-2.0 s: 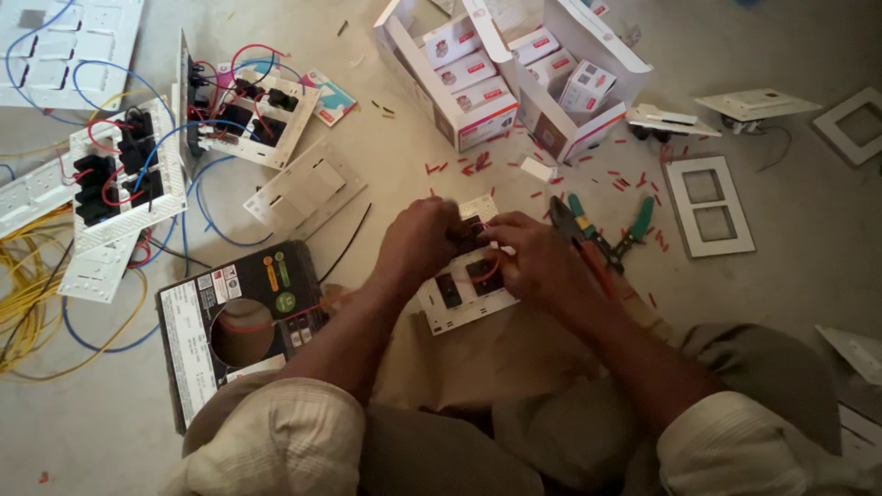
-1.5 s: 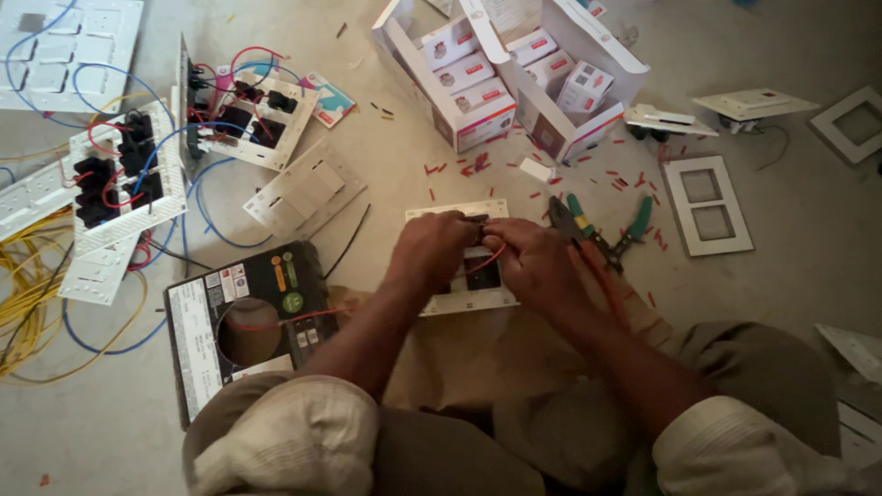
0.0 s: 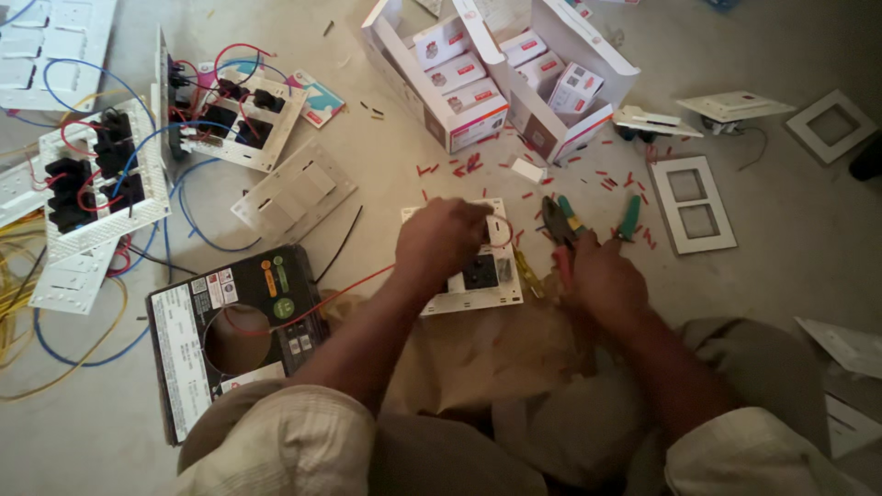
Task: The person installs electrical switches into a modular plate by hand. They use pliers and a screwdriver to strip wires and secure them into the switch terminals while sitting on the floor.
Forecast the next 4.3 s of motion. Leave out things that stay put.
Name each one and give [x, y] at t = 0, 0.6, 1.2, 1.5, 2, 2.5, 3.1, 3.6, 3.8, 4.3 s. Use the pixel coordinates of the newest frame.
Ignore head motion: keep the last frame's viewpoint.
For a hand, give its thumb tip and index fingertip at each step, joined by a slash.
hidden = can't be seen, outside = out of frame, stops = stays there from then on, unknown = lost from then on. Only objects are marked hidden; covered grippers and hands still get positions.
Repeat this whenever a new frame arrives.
red-handled pliers: [565, 245] [584, 244] [513, 261] [511, 255] [512, 254] [512, 251] [534, 237] [573, 222] [550, 240] [537, 248]
long red wire: [338, 295] [340, 285] [348, 276] [349, 276] [350, 275] [349, 278] [337, 299] [348, 301] stops
left hand: [484, 220]/[492, 218] [482, 219]/[476, 226] [472, 227]/[459, 235] [473, 223]/[464, 234] [479, 221]/[468, 230] [482, 216]/[474, 224] [492, 217]/[474, 197] [510, 224]/[501, 216] [508, 220]/[499, 225] [496, 223]/[496, 231]
right hand: [552, 270]/[589, 250] [579, 259]/[561, 248] [520, 309]/[506, 297] [515, 301]/[500, 283] [517, 299]/[512, 289] [503, 285]/[512, 294] [545, 263]/[522, 264] [562, 239]/[549, 234] [553, 269]/[542, 258] [546, 283]/[546, 278]

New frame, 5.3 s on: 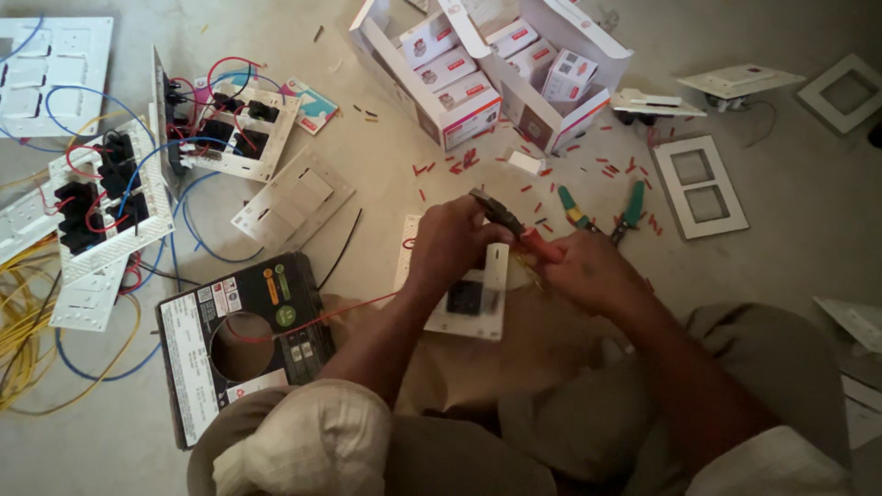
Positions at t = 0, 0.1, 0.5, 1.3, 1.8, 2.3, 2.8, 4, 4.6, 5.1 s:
white modular plate with black switches: [453, 277] [450, 277] [447, 267] [461, 247] stops
red-handled pliers: [526, 237] [524, 238] [528, 234] [563, 221] [546, 228] [523, 213] [521, 225] [532, 227] [572, 224] [555, 228]
long red wire: [350, 307] [350, 307] [350, 307] [326, 312] [342, 306] [351, 276] [360, 272] [355, 283] [389, 276] [351, 302]
left hand: [511, 236]/[483, 225] [505, 232]/[489, 217] [504, 231]/[460, 235] [474, 253]/[450, 232] [469, 238]/[466, 230] [469, 178]/[471, 183] [487, 189]/[479, 200] [511, 227]/[468, 236] [488, 168]/[473, 166] [490, 208]/[489, 216]
right hand: [531, 258]/[534, 267] [530, 266]/[543, 282] [535, 267]/[534, 276] [547, 236]/[541, 249] [541, 250]/[538, 259] [519, 262]/[519, 265] [533, 258]/[538, 259] [524, 254]/[535, 274] [555, 221]/[539, 238] [555, 265]/[577, 234]

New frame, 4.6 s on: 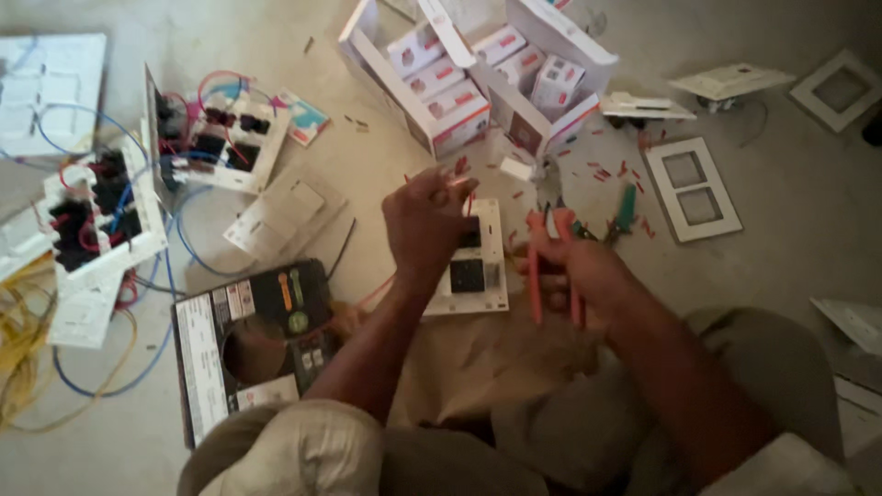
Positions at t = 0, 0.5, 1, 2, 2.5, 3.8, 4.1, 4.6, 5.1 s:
red-handled pliers: [553, 234] [539, 237] [512, 216] stops
long red wire: [369, 295] [335, 321] [338, 317] [342, 307] [348, 298] [337, 318] [352, 308] stops
left hand: [468, 181]/[453, 179] [473, 220]/[474, 227] [481, 251]/[487, 248] [486, 261]/[479, 258] [474, 261]/[473, 260] [484, 246]/[488, 242] [489, 254]/[485, 248] [481, 239]/[483, 235] [475, 246]/[486, 242]
right hand: [539, 230]/[524, 248] [543, 273]/[564, 241] [497, 249]/[496, 228] [495, 261]/[502, 259] [519, 252]/[503, 224] [501, 249]/[503, 235] [515, 254]/[514, 262] [506, 252]/[501, 230] [510, 239]/[512, 262]

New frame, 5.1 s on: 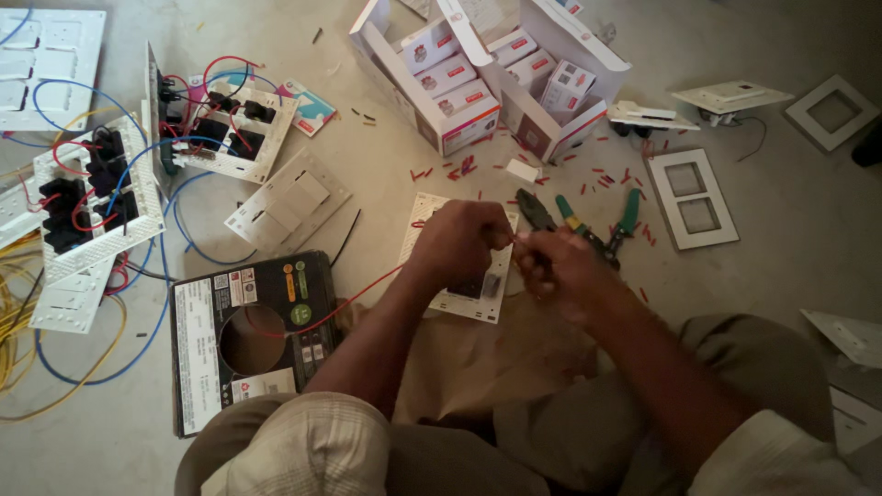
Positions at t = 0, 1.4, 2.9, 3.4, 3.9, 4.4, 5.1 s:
white modular plate with black switches: [456, 258] [458, 259] [458, 256] [455, 245] [447, 207] [452, 208] [456, 207]
yellow screwdriver: [528, 272] [528, 272] [523, 244] [531, 230] [565, 208] [548, 211] [555, 219]
long red wire: [364, 291] [374, 285] [466, 277] stops
left hand: [489, 240]/[501, 236] [492, 232]/[495, 233] [456, 202]/[450, 215] [433, 176]/[428, 198] [420, 143]/[412, 159] [430, 146]/[417, 162] [445, 150]/[432, 164]
right hand: [524, 234]/[526, 257] [525, 243]/[528, 215] [520, 286]/[529, 249] [516, 273]/[522, 244] [565, 210]/[556, 212] [534, 216]/[539, 203] [532, 223]/[538, 205]

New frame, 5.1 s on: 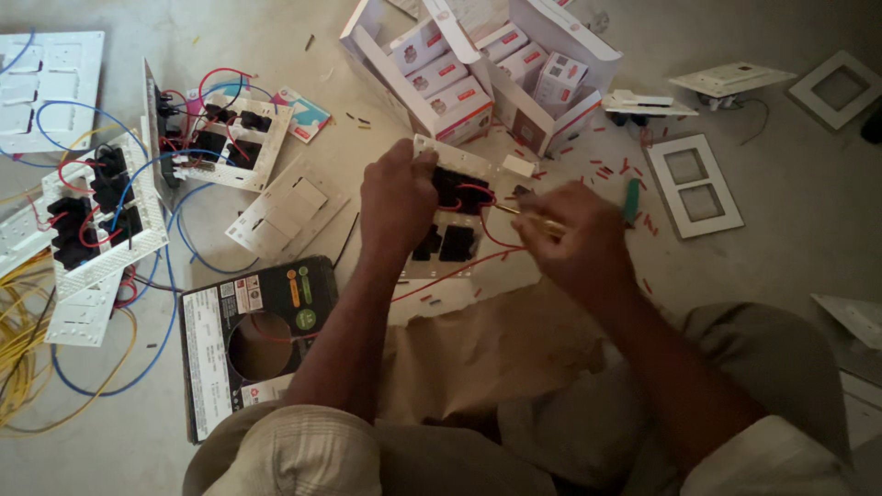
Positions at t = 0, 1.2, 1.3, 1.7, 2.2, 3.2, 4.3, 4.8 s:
left hand: [430, 154]/[418, 168] [448, 150]/[437, 159] [447, 151]/[435, 157] [442, 151]/[436, 162] stops
right hand: [521, 224]/[526, 204] [536, 217]/[541, 214] [541, 199]/[540, 224] [534, 219]/[537, 209] [537, 210]/[543, 204] [540, 205]/[545, 234] [541, 212]/[546, 207] [539, 204]/[542, 218]

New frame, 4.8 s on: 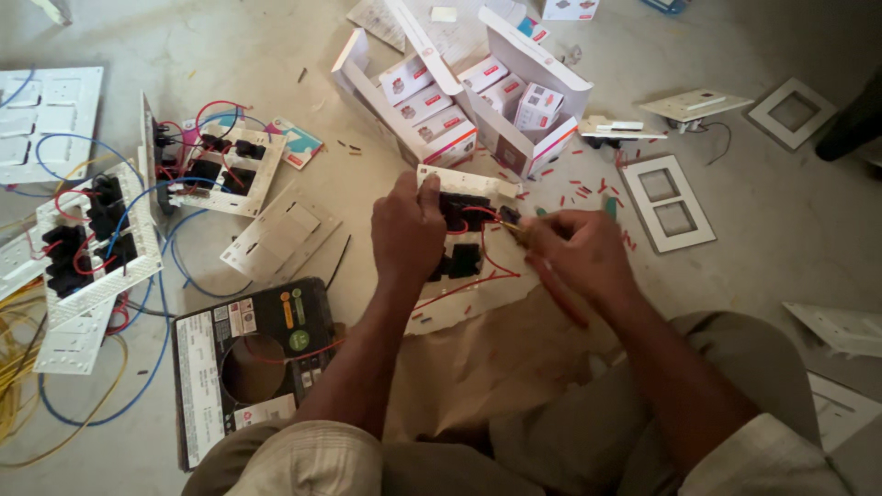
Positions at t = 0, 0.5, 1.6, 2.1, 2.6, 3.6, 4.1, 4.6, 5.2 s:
white modular plate with black switches: [453, 229] [451, 231] [444, 224] [465, 232] [456, 228] [458, 246] [470, 276] [466, 297] [462, 288]
yellow screwdriver: [515, 230] [536, 231] [519, 258] [595, 235] [607, 237] [605, 236] hidden hidden [528, 226]
long red wire: [434, 299] [434, 299] [450, 309] [465, 304] [480, 313] [480, 320] [400, 353] [448, 360] [405, 349]
left hand: [432, 175]/[429, 191] [430, 178]/[425, 195] [392, 193]/[407, 211] [408, 177]/[424, 183] [399, 182]/[416, 187] [407, 191]/[423, 202] [461, 249]/[464, 227] [483, 289]/[477, 250] [478, 265]/[472, 251]
right hand: [529, 226]/[532, 239] [531, 237]/[536, 225] [478, 255]/[487, 233] [556, 198]/[546, 196] [520, 211]/[517, 205] [518, 232]/[511, 223] [511, 250]/[501, 240] [480, 265]/[480, 262] [483, 256]/[507, 233]

